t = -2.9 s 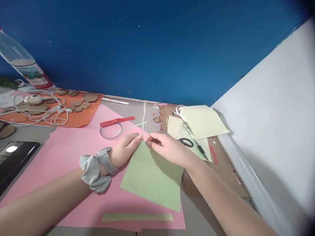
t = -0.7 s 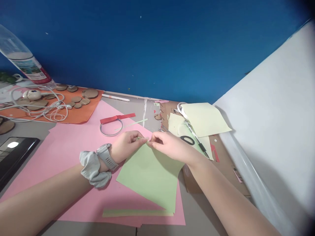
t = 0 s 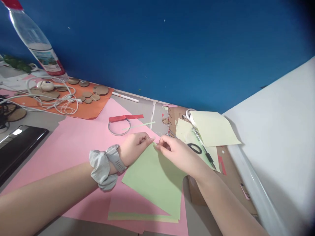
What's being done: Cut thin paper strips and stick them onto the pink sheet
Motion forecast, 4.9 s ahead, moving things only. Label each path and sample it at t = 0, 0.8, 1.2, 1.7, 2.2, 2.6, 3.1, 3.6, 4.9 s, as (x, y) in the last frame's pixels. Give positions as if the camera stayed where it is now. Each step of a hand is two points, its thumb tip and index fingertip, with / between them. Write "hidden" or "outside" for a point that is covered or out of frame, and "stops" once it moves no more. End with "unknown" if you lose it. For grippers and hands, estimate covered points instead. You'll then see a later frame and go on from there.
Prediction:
light green paper sheet: (157, 173) (155, 169) (156, 171) (157, 173) (157, 169) (156, 168) (156, 168) (155, 166) (159, 165)
left hand: (154, 138)/(146, 146) (152, 135)/(146, 145) (154, 137)/(148, 146) (152, 134)/(143, 143) (151, 131)/(144, 141) (151, 132)/(145, 141) (150, 131)/(143, 141) (149, 130)/(142, 140) (155, 134)/(150, 139)
right hand: (158, 144)/(164, 152) (159, 142)/(165, 150) (157, 139)/(162, 148) (160, 141)/(167, 150) (160, 142)/(166, 151) (160, 143)/(166, 150) (161, 141)/(168, 149) (160, 140)/(167, 148) (164, 140)/(168, 148)

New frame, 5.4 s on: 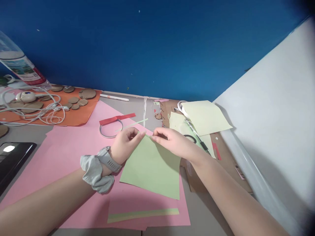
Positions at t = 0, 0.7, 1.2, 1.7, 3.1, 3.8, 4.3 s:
light green paper sheet: (153, 163) (152, 164) (152, 168) (151, 168) (153, 163) (153, 161) (157, 147)
left hand: (146, 132)/(138, 141) (143, 130)/(136, 141) (150, 138)/(146, 143) (147, 134)/(144, 142) (147, 133)/(142, 139) (141, 129)/(138, 136) (133, 125)/(133, 122)
right hand: (152, 137)/(159, 144) (152, 138)/(160, 144) (152, 141)/(160, 147) (152, 140)/(162, 145) (156, 137)/(165, 143) (157, 136)/(164, 142) (168, 130)/(169, 134)

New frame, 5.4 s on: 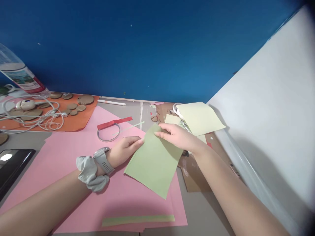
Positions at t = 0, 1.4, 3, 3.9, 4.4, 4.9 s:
light green paper sheet: (155, 158) (141, 118) (133, 115) (133, 119) (134, 122) (137, 119)
left hand: (144, 140)/(139, 151) (134, 129)/(134, 138) (133, 127)/(134, 140) (135, 129)/(143, 127) (144, 138)/(147, 131) (141, 136)/(144, 134)
right hand: (156, 132)/(158, 137) (141, 135)/(133, 140) (149, 130)/(151, 142) (144, 133)/(150, 148) (148, 130)/(154, 146) (147, 131)/(144, 140)

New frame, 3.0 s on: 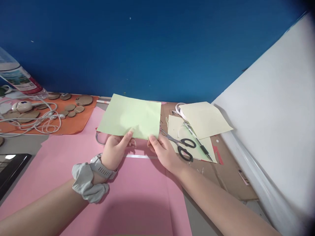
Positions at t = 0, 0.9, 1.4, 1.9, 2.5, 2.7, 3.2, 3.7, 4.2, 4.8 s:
light green paper sheet: (132, 117) (133, 122) (134, 125) (137, 122) (140, 127) (141, 124) (134, 126) (129, 124) (124, 128) (125, 122)
left hand: (133, 131)/(134, 144) (134, 132)/(144, 130) (145, 143)/(148, 135) (142, 140)/(144, 137) (143, 139)/(147, 140) (141, 138)/(148, 142) (144, 140)/(139, 155) (136, 137)/(135, 153) (144, 143)/(143, 150) (141, 138)/(139, 152)
right hand: (150, 134)/(152, 147) (145, 138)/(151, 153) (149, 134)/(155, 150) (148, 135)/(145, 144) (144, 141)/(138, 137) (146, 138)/(143, 145) (147, 138)/(144, 146) (151, 134)/(154, 147) (146, 139)/(146, 147) (148, 138)/(148, 145)

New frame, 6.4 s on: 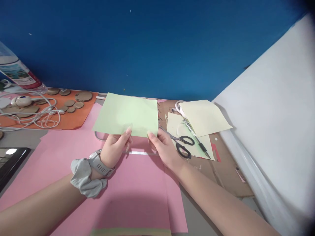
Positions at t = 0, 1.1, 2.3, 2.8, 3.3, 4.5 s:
light green paper sheet: (128, 116) (126, 118) (151, 118) (156, 121) (149, 136) (142, 143)
left hand: (130, 128)/(130, 146) (135, 132)/(136, 144) (135, 132)/(140, 132) (136, 137)/(135, 137) (145, 149)/(143, 152) (135, 163)/(135, 162)
right hand: (148, 131)/(153, 141) (146, 133)/(145, 139) unknown

